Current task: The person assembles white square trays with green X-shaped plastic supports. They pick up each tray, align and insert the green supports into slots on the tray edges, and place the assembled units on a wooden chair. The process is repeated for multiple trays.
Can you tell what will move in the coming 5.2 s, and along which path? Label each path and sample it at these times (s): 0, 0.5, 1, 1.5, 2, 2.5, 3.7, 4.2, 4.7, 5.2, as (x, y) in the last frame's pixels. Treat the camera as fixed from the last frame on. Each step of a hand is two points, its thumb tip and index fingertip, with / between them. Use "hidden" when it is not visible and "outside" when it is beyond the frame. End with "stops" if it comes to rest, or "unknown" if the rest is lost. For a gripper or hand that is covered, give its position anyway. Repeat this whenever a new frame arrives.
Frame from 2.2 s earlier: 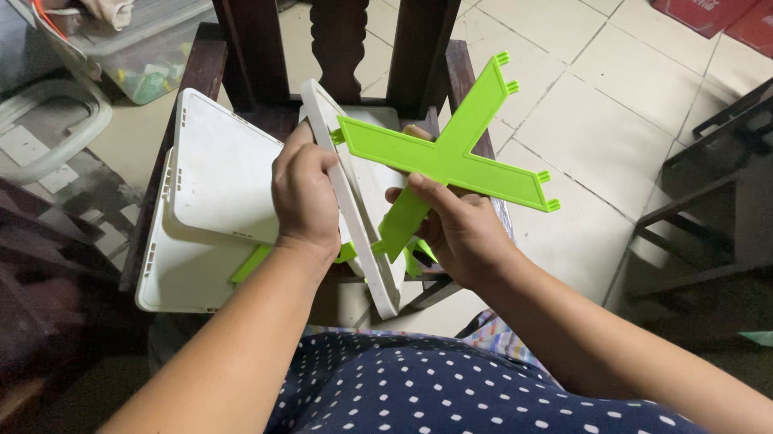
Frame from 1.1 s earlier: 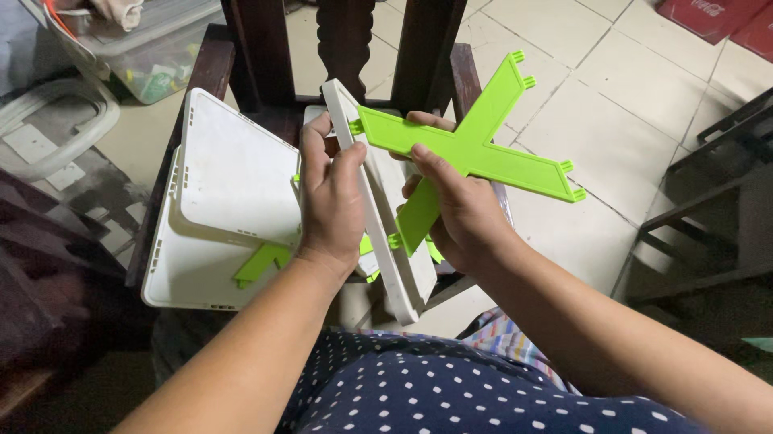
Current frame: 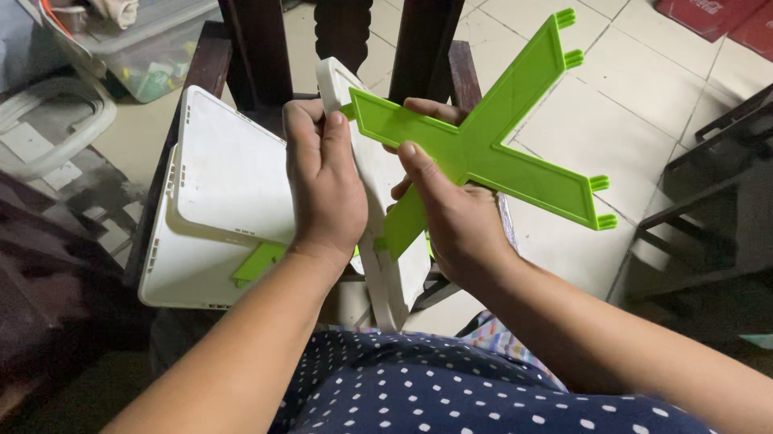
white square tray: (379, 195) (387, 176) (416, 179) (407, 183) (380, 184) (375, 184) (381, 173) (388, 169) (377, 176) (411, 154)
green X-shaped support: (466, 152) (475, 140) (476, 142) (470, 151) (464, 155) (455, 158) (468, 121) (470, 120) (472, 117) (497, 100)
left hand: (334, 115)/(341, 120) (326, 98)/(337, 92) (323, 103)/(359, 89) (322, 105)/(363, 97) (322, 113)/(327, 115) (328, 112)/(337, 116) (329, 94)/(333, 61) (329, 92)/(334, 62) (337, 95)/(341, 71) (381, 102)/(398, 101)
right hand: (408, 148)/(413, 107) (422, 140)/(422, 100) (421, 141)/(422, 100) (418, 150)/(417, 112) (410, 154)/(410, 119) (400, 157)/(405, 116) (414, 119)/(409, 82) (417, 118)/(411, 82) (413, 116)/(416, 79) (443, 92)/(450, 58)

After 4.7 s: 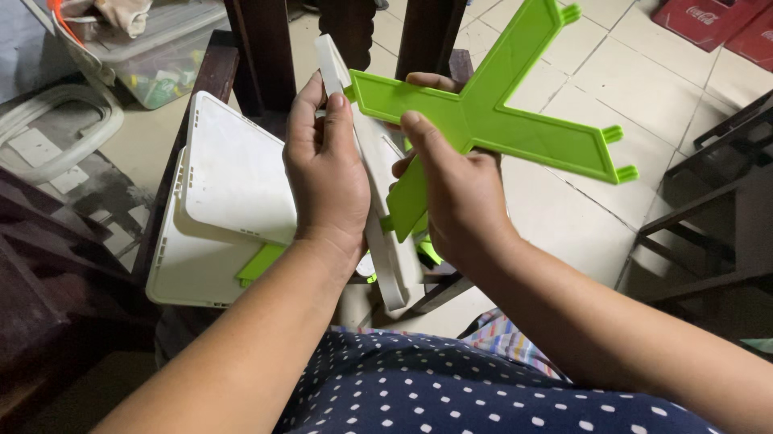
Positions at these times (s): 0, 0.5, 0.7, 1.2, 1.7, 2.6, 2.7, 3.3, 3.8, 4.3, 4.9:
white square tray: (377, 178) (409, 157) (401, 148) (412, 140) (424, 191) (444, 208) (445, 209) (444, 210) (429, 207) (439, 212) (431, 195)
green X-shaped support: (469, 121) (493, 104) (514, 105) (520, 107) (536, 104) (510, 201) (510, 196) (500, 199) (505, 197) (500, 205) (515, 191)
left hand: (338, 101)/(342, 77) (380, 106)/(398, 106) (422, 164)/(410, 93) (434, 204)/(397, 85) (390, 164)/(403, 117) (367, 132)/(382, 105) (364, 133)/(382, 105) (362, 132)/(380, 103) (366, 133)/(395, 105) (360, 133)/(382, 105) (357, 137)/(401, 102)
right hand: (411, 119)/(414, 84) (440, 97)/(447, 65) (469, 94)/(475, 68) (483, 88)/(485, 70) (450, 96)/(510, 60) (464, 175)/(450, 136) (468, 177)/(454, 134) (459, 171)/(446, 132) (458, 175)/(445, 133) (456, 179)/(441, 138) (459, 172)/(451, 126)

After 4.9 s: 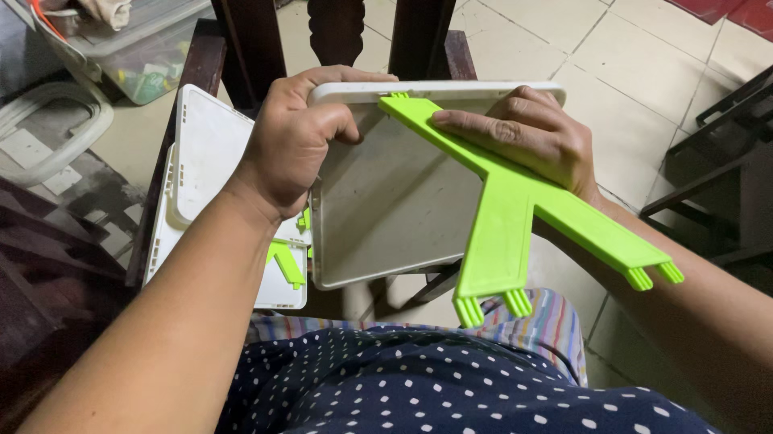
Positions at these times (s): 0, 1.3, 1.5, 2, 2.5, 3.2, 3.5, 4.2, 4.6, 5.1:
white square tray: (425, 188) (412, 156) (425, 162) (408, 171) (433, 156) (435, 169) (436, 164) (434, 152) (423, 159) (410, 182)
green X-shaped support: (512, 181) (487, 156) (498, 176) (456, 228) (483, 178) (482, 208) (481, 210) (473, 211) (457, 216) (453, 224)
left hand: (346, 129)/(391, 91) (325, 131)/(361, 83) (341, 145)/(379, 96) (403, 163)/(418, 141) (422, 109)/(439, 84) (417, 137)/(433, 89) (415, 130)/(432, 83) (418, 129)/(429, 86) (414, 128)/(421, 96) (411, 140)/(428, 111)
right hand: (454, 162)/(445, 115) (539, 91)/(507, 104) (519, 97)/(487, 109) (457, 135)/(438, 139) (482, 101)/(465, 97) (477, 130)/(456, 119) (476, 126)/(454, 119) (471, 121)/(446, 127) (459, 127)/(442, 130) (447, 127)/(430, 135)

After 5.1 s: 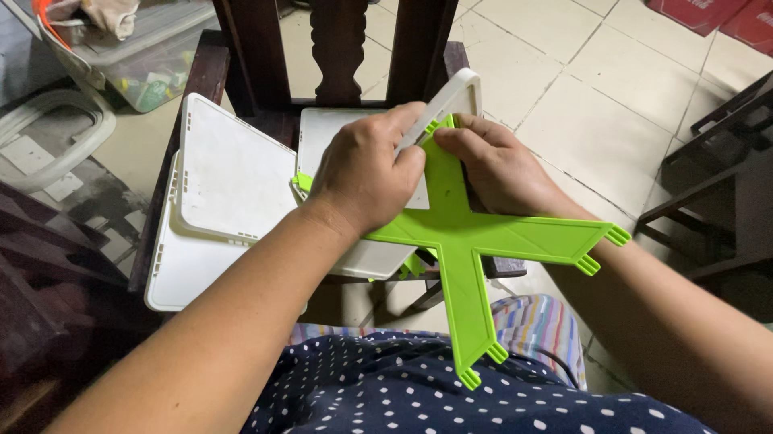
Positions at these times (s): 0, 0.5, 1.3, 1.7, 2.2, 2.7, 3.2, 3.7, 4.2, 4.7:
white square tray: (411, 187) (412, 165) (387, 183) (388, 188) (388, 190) (379, 176) (374, 150) (372, 152) (385, 169) (405, 152)
green X-shaped support: (454, 229) (457, 156) (469, 216) (471, 212) (471, 208) (457, 197) (470, 168) (473, 162) (463, 190) (426, 183)
left hand: (412, 145)/(429, 116) (376, 115)/(379, 96) (376, 98)/(380, 128) (378, 87)/(382, 112) (379, 89)/(388, 125) (388, 120)/(380, 153) (375, 91)/(376, 132) (366, 99)/(367, 139) (366, 139)/(361, 174) (369, 163)/(357, 175)
right hand: (447, 133)/(431, 140) (484, 127)/(442, 122) (433, 142)/(447, 148) (430, 138)/(442, 143) (425, 132)/(439, 144) (427, 125)/(429, 109) (481, 194)/(463, 210) (481, 177)/(486, 222) (470, 206)/(482, 248) (426, 206)/(424, 224)

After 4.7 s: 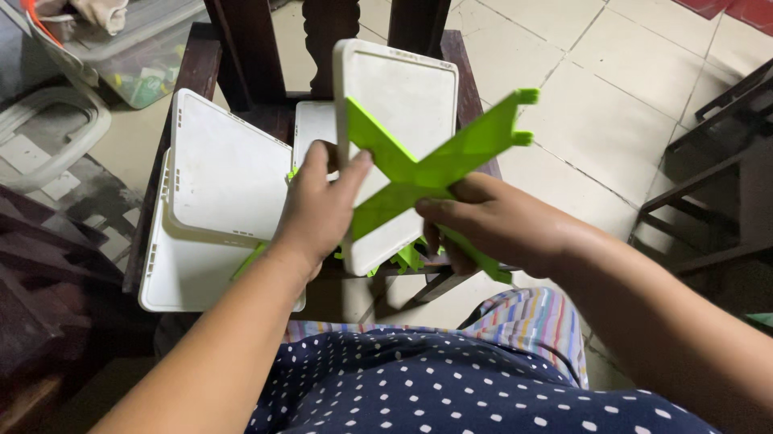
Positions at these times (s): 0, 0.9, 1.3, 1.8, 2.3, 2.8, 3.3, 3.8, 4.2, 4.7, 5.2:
white square tray: (399, 147) (380, 199) (411, 190) (460, 179) (459, 192) (467, 189) (461, 187) (488, 180) (500, 181) stops
green X-shaped support: (420, 178) (273, 184) (303, 129) (381, 96) (385, 109) (398, 105) (397, 99) (431, 86) (456, 83) (453, 82) (458, 78)
green X-shaped support: (293, 180) (293, 180) (293, 180) (293, 180) (329, 166) (331, 149) (298, 109) (311, 86) (448, 113) (509, 167) (484, 157)
left hand: (363, 159)/(351, 171) (281, 184)/(308, 178) (295, 185)/(315, 191) (293, 233)/(294, 233) (302, 228)/(294, 220) (310, 214)/(296, 200) (301, 182)/(297, 182) (302, 181)/(301, 182) (355, 173)/(361, 172) (425, 164)/(427, 168) (402, 158)/(402, 161)
right hand: (420, 201)/(419, 220) (474, 183)/(475, 180) (491, 195)/(475, 209) (519, 195)/(511, 203) (516, 211)/(509, 220) (526, 208)/(513, 218) (517, 212)/(511, 219) (526, 212)/(518, 220) (531, 218)/(513, 225) (547, 210)/(515, 208) (541, 214)/(518, 216)

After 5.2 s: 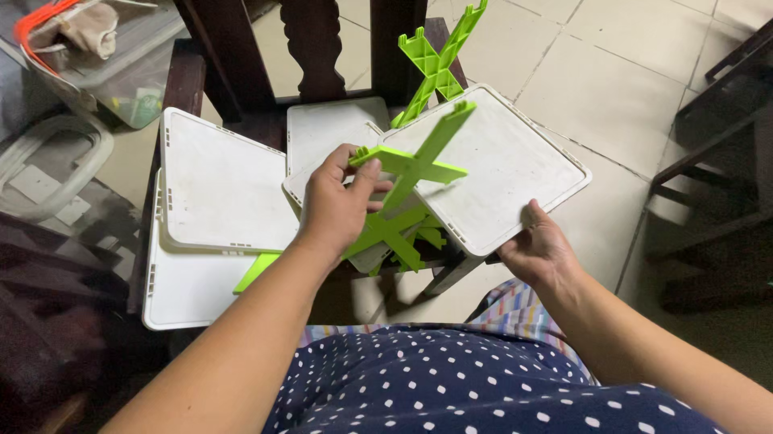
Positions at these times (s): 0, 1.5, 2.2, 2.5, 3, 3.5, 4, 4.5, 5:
white square tray: (483, 169) (484, 176) (392, 146) (361, 165) (395, 187) (382, 202) (368, 170) (377, 174) (372, 180)
green X-shaped support: (436, 69) (415, 102) (240, 96) (184, 145) (243, 155) (255, 198) (232, 176) (232, 169) (228, 180)
green X-shaped support: (417, 166) (457, 176) (407, 99) (362, 100) (386, 148) (438, 204) (429, 192) (383, 152) (397, 154)
left hand: (377, 160)/(379, 161) (412, 154)/(419, 141) (381, 84)/(367, 66) (379, 135)/(376, 140) (406, 183)/(404, 175) (414, 243)/(423, 165) (421, 216)/(418, 166) (405, 168)/(411, 176) (416, 172)/(415, 188)
right hand: (533, 199)/(510, 203) (544, 214)/(536, 217) (487, 148)/(476, 151) (462, 134)/(446, 146) (475, 166)/(470, 171) (465, 164)/(445, 178) (468, 166)/(438, 186) (485, 152)/(435, 165) (488, 149)/(446, 165)

